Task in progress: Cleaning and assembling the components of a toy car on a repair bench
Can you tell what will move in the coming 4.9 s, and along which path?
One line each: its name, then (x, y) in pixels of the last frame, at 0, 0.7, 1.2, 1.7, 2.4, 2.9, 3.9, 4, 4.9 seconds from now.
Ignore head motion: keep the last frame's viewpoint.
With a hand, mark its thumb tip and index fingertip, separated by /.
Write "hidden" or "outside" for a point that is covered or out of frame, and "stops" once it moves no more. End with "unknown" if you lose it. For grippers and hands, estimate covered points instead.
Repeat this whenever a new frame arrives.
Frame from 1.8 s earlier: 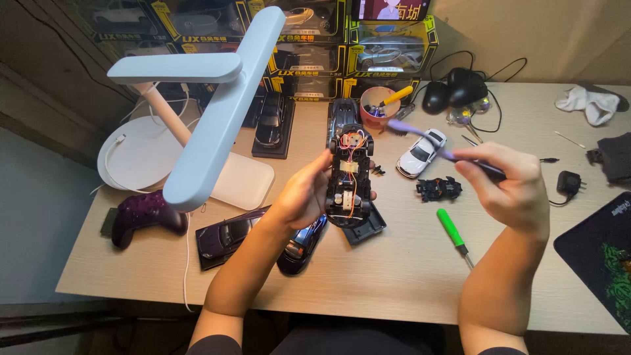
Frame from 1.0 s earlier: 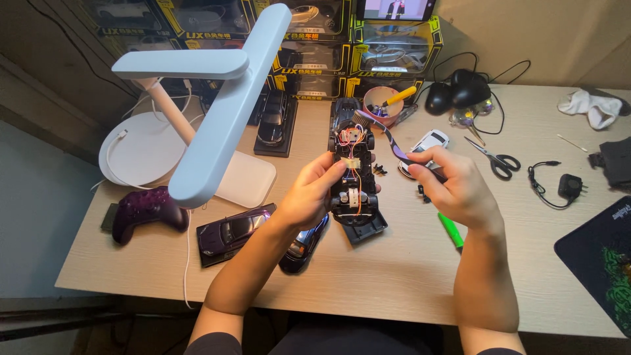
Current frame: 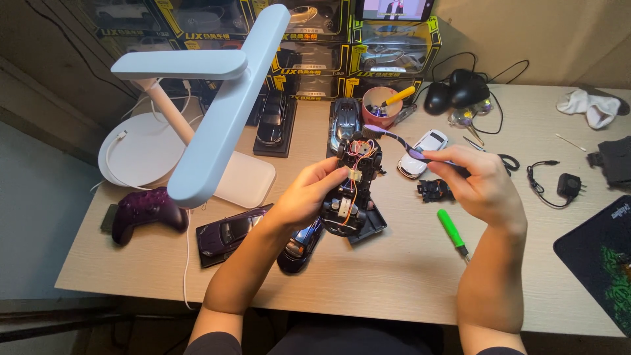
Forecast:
purple and black toothbrush: (415, 154) (408, 154) (416, 151) (416, 149) (396, 156) (405, 157) (408, 157) (407, 157) (415, 156)
black toy car chassis with wires: (352, 185) (350, 198) (350, 197) (346, 190) (350, 177) (342, 187) (341, 180) (340, 177) (346, 195)
left hand: (347, 171)/(356, 176) (351, 184)/(353, 192) (349, 183)/(346, 193) (342, 177)/(354, 177) (346, 168)/(357, 163) (338, 174)/(350, 170) (336, 165)/(343, 171) (335, 162)/(344, 167) (340, 183)/(350, 186)
right hand: (430, 168)/(425, 157) (426, 156)/(416, 154) (432, 154)/(424, 147) (434, 154)/(425, 148) (412, 174)/(403, 163) (420, 167)/(410, 157) (420, 172)/(417, 160) (420, 174)/(418, 162) (433, 163)/(421, 157)

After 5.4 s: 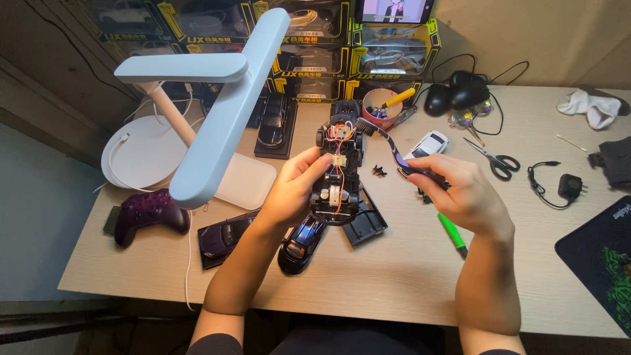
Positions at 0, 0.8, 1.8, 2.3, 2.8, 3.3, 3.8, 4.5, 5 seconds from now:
purple and black toothbrush: (400, 159) (405, 162) (400, 157) (402, 162) (406, 175) (412, 181) (406, 196) (379, 182) (381, 188)
black toy car chassis with wires: (337, 171) (348, 203) (341, 171) (331, 159) (330, 160) (329, 158) (329, 158) (330, 145) (327, 143)
left hand: (331, 160)/(343, 157) (345, 190)/(355, 194) (334, 159)/(340, 165) (327, 148)/(338, 139) (320, 150)/(332, 141) (319, 149)/(331, 142) (319, 149)/(331, 139) (327, 152)/(327, 130) (318, 150)/(319, 130)
right hand: (415, 174)/(407, 166) (424, 167)/(411, 163) (413, 178)/(409, 160) (417, 170)/(410, 163) (422, 185)/(414, 171) (431, 192)/(421, 180) (426, 206)/(414, 194) (400, 192)/(383, 184) (406, 197)/(389, 191)

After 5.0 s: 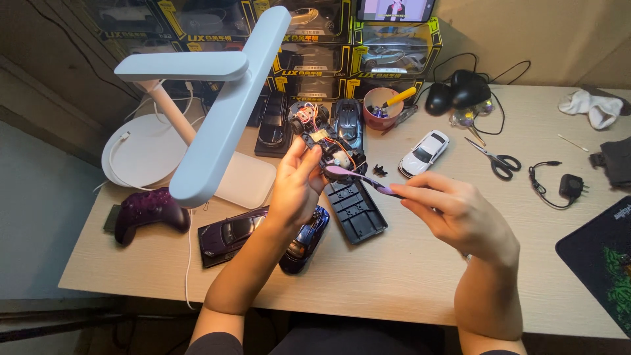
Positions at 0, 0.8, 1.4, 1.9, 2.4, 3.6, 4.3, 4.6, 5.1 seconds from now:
purple and black toothbrush: (382, 188) (396, 179) (384, 192) (395, 186) (408, 180) (388, 192) (418, 183) (434, 167) (410, 172)
black toy car chassis with wires: (327, 143) (322, 142) (319, 140) (318, 139) (317, 139) (320, 142) (321, 142) (338, 159) (347, 167)
left hand: (318, 149)/(319, 130) (314, 147)/(318, 128) (311, 146)/(316, 126) (309, 146)/(314, 128) (308, 146)/(311, 126) (311, 148)/(314, 126) (311, 149)/(317, 130) (326, 161)/(336, 139) (335, 167)/(349, 148)
right hand: (407, 197)/(389, 191) (416, 195)/(406, 177) (407, 205)/(394, 189) (418, 199)/(406, 184) (432, 195)/(419, 179) (411, 204)/(398, 189) (443, 196)/(430, 182) (452, 179)/(441, 167) (432, 185)/(421, 170)

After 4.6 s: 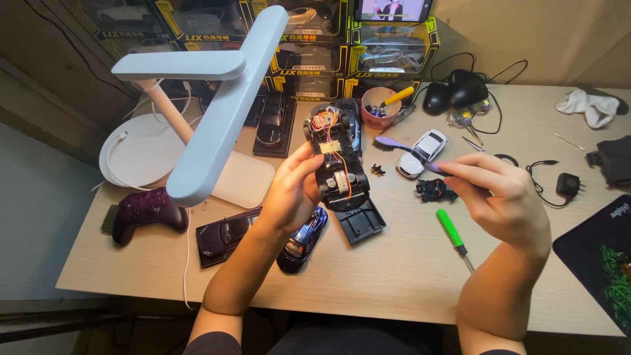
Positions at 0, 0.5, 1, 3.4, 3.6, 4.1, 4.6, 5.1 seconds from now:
purple and black toothbrush: (431, 166) (407, 171) (518, 152) (528, 157) (536, 157) (536, 160) (559, 167) (566, 171)
black toy car chassis with wires: (335, 158) (344, 166) (380, 209) (410, 256) stops
left hand: (324, 160)/(334, 138) (332, 167)/(346, 147) (385, 201)/(389, 199) (239, 265)/(243, 252) (223, 258)/(225, 246) (229, 300)/(230, 283) (316, 329)/(311, 312) (322, 246)/(296, 207)
right hand: (449, 178)/(438, 165) (429, 184)/(418, 169) (525, 167)/(528, 155) (536, 174)/(535, 160) (544, 173)/(543, 160) (548, 176)/(546, 162) (570, 183)/(567, 170) (577, 188)/(574, 174)

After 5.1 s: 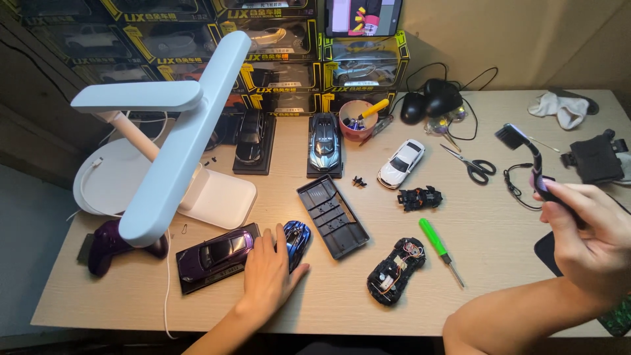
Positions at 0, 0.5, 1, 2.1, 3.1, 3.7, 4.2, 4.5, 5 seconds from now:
purple and black toothbrush: (539, 179) (528, 177) (422, 179) (386, 174) (324, 212) (332, 214) (403, 172) (418, 172) (412, 174)
glossy blue-purple toy car body shell: (289, 250) (298, 225) (320, 158) (325, 166) (288, 161) (279, 159) (338, 174) (341, 190) (342, 191)
left hand: (309, 264)/(280, 226) (308, 234)/(291, 207) (313, 149)/(328, 144) (319, 161)/(333, 142) (237, 159)/(295, 124) (227, 163)/(282, 118) (307, 146)/(353, 140) (320, 154)/(371, 157) (327, 157)/(370, 161)
right hand: (551, 197)/(547, 182) (539, 194)/(536, 181) (440, 193)/(433, 178) (404, 192)/(390, 184) (345, 227)/(337, 225) (350, 230)/(345, 229) (418, 182)/(413, 178) (433, 186)/(430, 182) (428, 193)/(418, 185)

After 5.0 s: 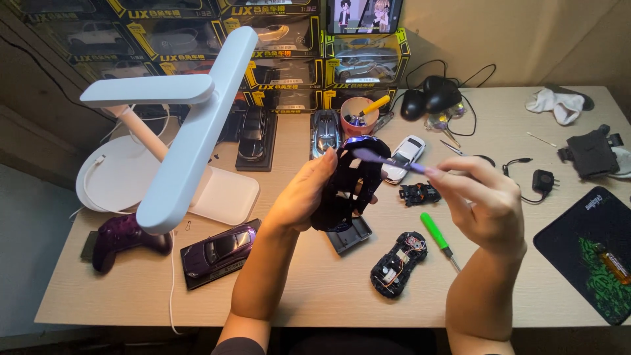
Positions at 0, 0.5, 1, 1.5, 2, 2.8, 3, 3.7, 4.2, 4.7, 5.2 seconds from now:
purple and black toothbrush: (417, 168) (406, 177) (424, 163) (414, 177) (400, 173) (357, 178) (364, 176) (360, 192) (359, 198) (459, 173) (522, 173)
glossy blue-purple toy car body shell: (349, 184) (348, 183) (341, 180) (341, 180) (334, 166) (312, 151) (310, 152) (286, 147) (278, 146) (288, 139) (281, 174)
left hand: (335, 151)/(376, 156) (334, 147)/(375, 152) (326, 146)/(368, 144) (326, 147)/(366, 142) (325, 146)/(347, 144) (275, 149)/(305, 119) (273, 154)/(308, 120) (247, 149)/(275, 117) (236, 154)/(266, 118) (248, 130)/(273, 100) (290, 172)/(283, 152)
right hand: (433, 186)/(423, 179) (431, 184)/(423, 177) (436, 183)/(430, 174) (439, 185)/(431, 176) (420, 182)/(408, 179) (374, 194)/(360, 189) (380, 192)/(366, 185) (379, 198)/(370, 202) (379, 203)/(371, 208) (469, 187)/(472, 172) (529, 188)/(535, 177)

